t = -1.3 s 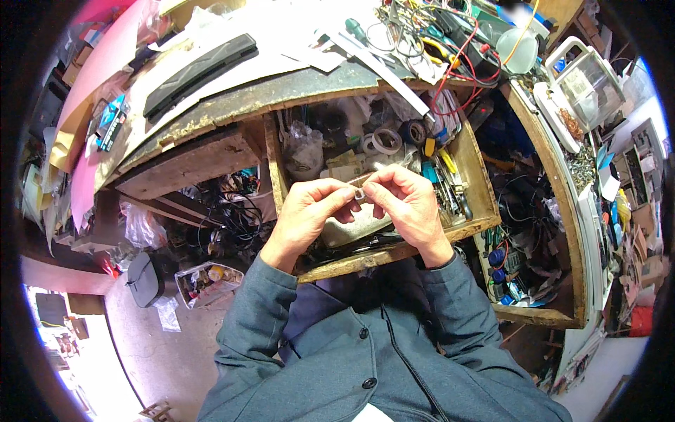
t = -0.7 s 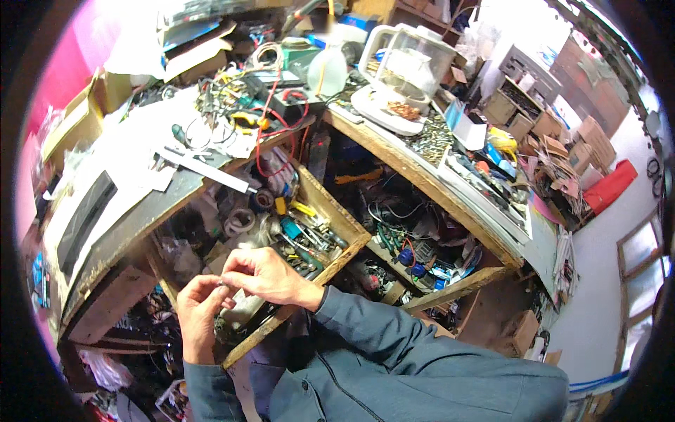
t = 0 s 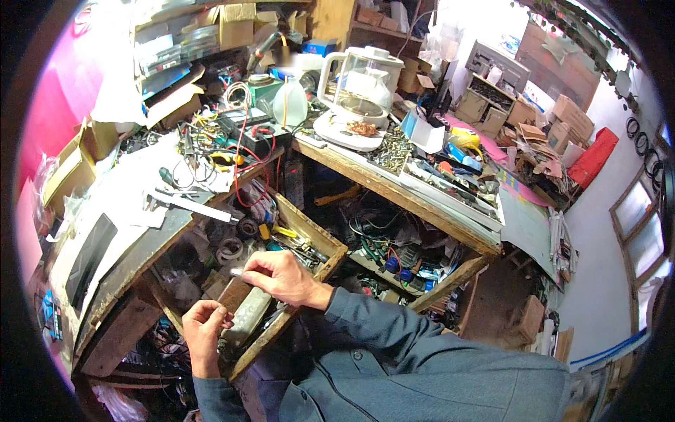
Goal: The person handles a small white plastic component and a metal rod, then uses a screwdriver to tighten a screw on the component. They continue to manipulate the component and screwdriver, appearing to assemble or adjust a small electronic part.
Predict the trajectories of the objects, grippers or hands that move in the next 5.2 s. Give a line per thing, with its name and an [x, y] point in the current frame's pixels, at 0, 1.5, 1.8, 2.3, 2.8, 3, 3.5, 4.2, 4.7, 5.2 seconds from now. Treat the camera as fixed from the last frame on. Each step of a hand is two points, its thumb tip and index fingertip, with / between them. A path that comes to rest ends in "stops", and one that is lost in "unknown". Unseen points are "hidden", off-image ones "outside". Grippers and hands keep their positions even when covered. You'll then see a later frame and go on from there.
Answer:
left hand: [221, 307]/[221, 307] [234, 322]/[237, 325] [252, 323]/[253, 322] [265, 325]/[261, 326] [268, 324]/[263, 322] [269, 322]/[264, 322] [239, 303]/[239, 298] [220, 301]/[223, 295] [223, 303]/[227, 297] [228, 309]/[231, 303]
right hand: [249, 276]/[250, 274] [422, 177]/[422, 173] [482, 121]/[483, 122] [476, 138]/[475, 136] [482, 138]/[479, 137] [482, 131]/[481, 131] [356, 107]/[344, 107] [233, 294]/[224, 288] [232, 295]/[227, 290] [225, 294]/[235, 296]

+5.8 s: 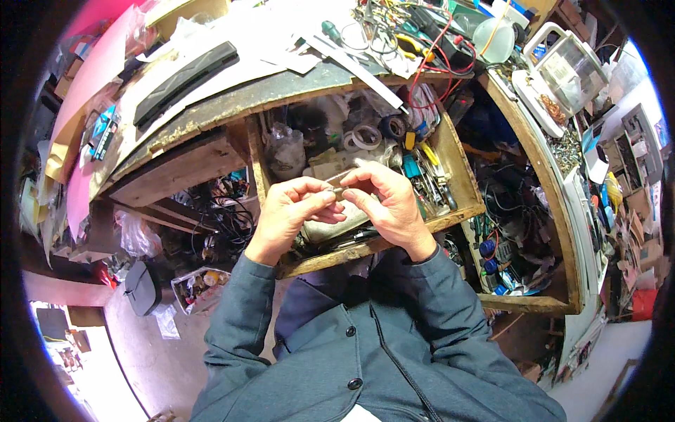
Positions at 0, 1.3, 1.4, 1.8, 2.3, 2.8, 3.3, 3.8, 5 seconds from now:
small square metal clamp with screw: [337, 192] [334, 193] [333, 192] [337, 193] [337, 196] [337, 195] [339, 193] [341, 196] [314, 171]
left hand: [329, 193]/[335, 192] [333, 200]/[335, 186] [334, 200]/[336, 186] [337, 203]/[338, 190] [338, 205]/[339, 193] [339, 205]/[338, 194] [340, 205]/[339, 192] [341, 205]/[341, 193] [312, 175]/[317, 171]
right hand: [348, 191]/[348, 185] [350, 185]/[346, 198] [355, 179]/[349, 191] [356, 185]/[353, 189] [356, 192]/[349, 172] [356, 186]/[348, 167] [359, 181]/[352, 170] [355, 188]/[350, 177] [413, 162]/[412, 151]

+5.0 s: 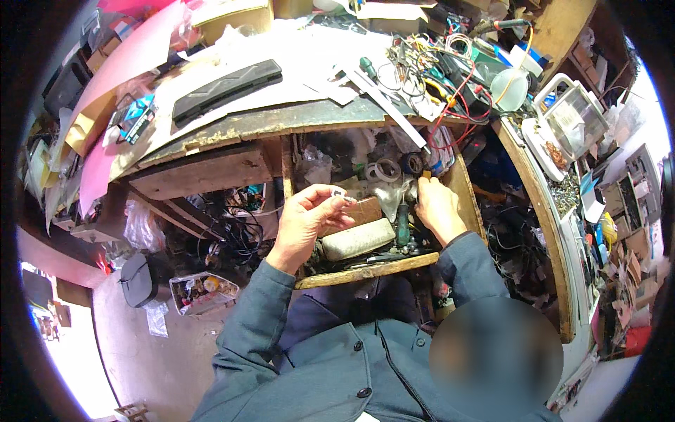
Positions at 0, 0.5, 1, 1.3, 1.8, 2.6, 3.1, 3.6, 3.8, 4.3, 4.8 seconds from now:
small square metal clamp with screw: [339, 194] [335, 194] [330, 189] [330, 188] [333, 192] [351, 196] [342, 204] [343, 204] [345, 207] [350, 208] [343, 202]
stubby teal-handled screwdriver: hidden hidden [399, 196] [375, 202] [380, 203] [399, 197] [391, 201] [388, 209] [389, 213] [393, 210] [392, 203]
left hand: [337, 197]/[342, 194] [334, 196]/[339, 194] [330, 191]/[336, 185] [330, 190]/[336, 185] [334, 193]/[338, 188] [354, 207]/[354, 194] [347, 212]/[347, 201] [346, 214]/[345, 200] [347, 215]/[346, 201] [351, 218]/[351, 203] [347, 213]/[347, 198]
right hand: [423, 196]/[424, 186] [423, 195]/[427, 192] [396, 201]/[402, 186] [370, 210]/[377, 193] [376, 209]/[382, 190] [392, 199]/[394, 181] [385, 204]/[386, 189] [385, 207]/[383, 186] [386, 210]/[385, 189] [389, 207]/[394, 189] [388, 204]/[390, 189]

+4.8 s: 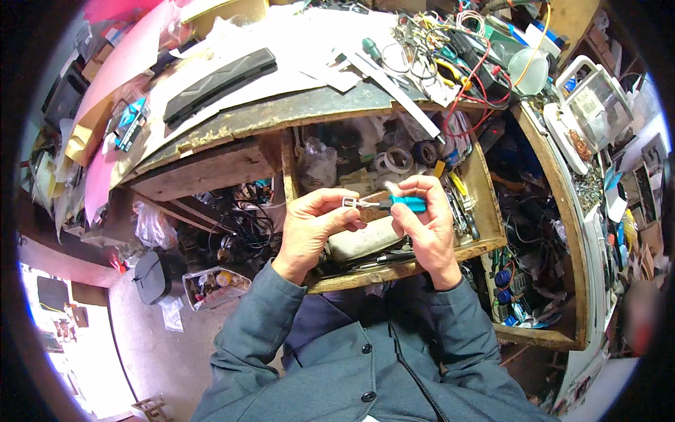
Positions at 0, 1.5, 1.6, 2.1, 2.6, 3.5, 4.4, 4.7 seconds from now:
small square metal clamp with screw: [349, 202] [354, 205] [354, 205] [384, 198] [401, 192] [386, 184] [386, 189] [385, 191]
stubby teal-handled screwdriver: [402, 204] [396, 211] [401, 208] [407, 199] [422, 194] [413, 203] stops
left hand: [353, 214]/[353, 196] [356, 215]/[357, 200] [356, 215]/[357, 200] [387, 209]/[386, 195] [410, 201]/[407, 187] [396, 193]/[393, 182] [392, 199]/[390, 185] [392, 201]/[391, 182]
right hand: [398, 203]/[401, 186] [399, 201]/[401, 184] [402, 197]/[404, 182] [418, 186]/[410, 178] [434, 174]/[414, 175] [426, 185]/[405, 182] [427, 180]/[414, 173] [431, 186]/[420, 180]

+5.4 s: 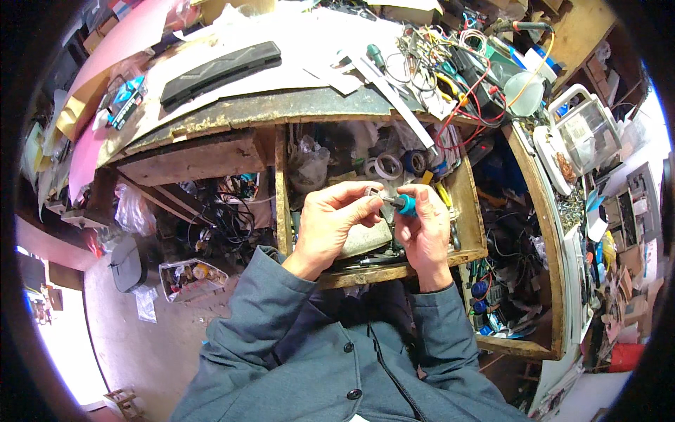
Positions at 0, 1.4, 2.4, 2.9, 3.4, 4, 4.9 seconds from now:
small square metal clamp with screw: [374, 193] [375, 194] [375, 205] [383, 204] [383, 205] [376, 209] [378, 210]
stubby teal-handled screwdriver: [404, 205] [402, 216] [406, 216] [403, 225] [406, 227] [409, 219] [414, 219]
left hand: [375, 202]/[378, 188] [375, 202]/[379, 190] [373, 215]/[376, 202] [382, 219]/[383, 202] [376, 216]/[381, 197] [375, 219]/[378, 205] [374, 220]/[377, 208]
right hand: [411, 200]/[406, 191] [409, 203]/[400, 201] [387, 211]/[381, 205] [390, 210]/[382, 209] [394, 209]/[386, 209] [388, 214]/[388, 216] [389, 216]/[390, 215]

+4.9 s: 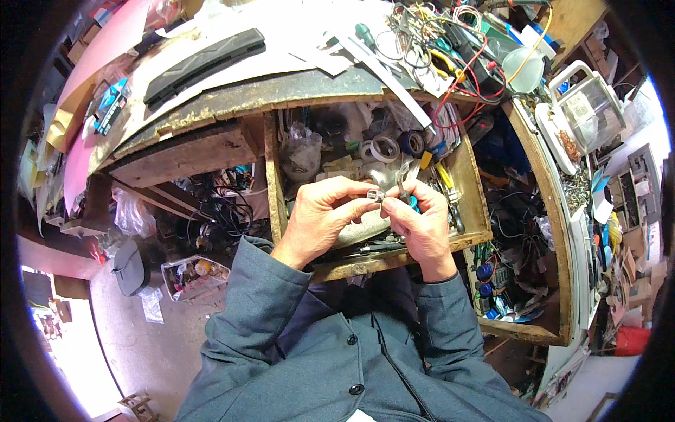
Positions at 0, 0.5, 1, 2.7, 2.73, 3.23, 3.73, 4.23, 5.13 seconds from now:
small square metal clamp with screw: [374, 195] [369, 192] [368, 189] [346, 192] [347, 192] [341, 181] [336, 182] [335, 187] [334, 191]
stubby teal-handled screwdriver: [413, 204] [406, 206] [395, 220] [388, 207] [390, 204] [386, 194] [365, 200] [373, 200] hidden
left hand: [371, 206]/[374, 193] [369, 202]/[370, 185] [363, 196]/[365, 181] [343, 190]/[347, 190] [343, 189]/[346, 189] [336, 177]/[342, 177] [329, 176]/[336, 175] [329, 182]/[334, 184] [327, 184]/[330, 187]
right hand: [387, 201]/[388, 200] [384, 199]/[382, 203] [389, 197]/[380, 196] [376, 202]/[378, 189] [377, 202]/[380, 188] [381, 185]/[380, 172] [368, 192]/[361, 181] [360, 199]/[363, 182] [353, 208]/[355, 201]

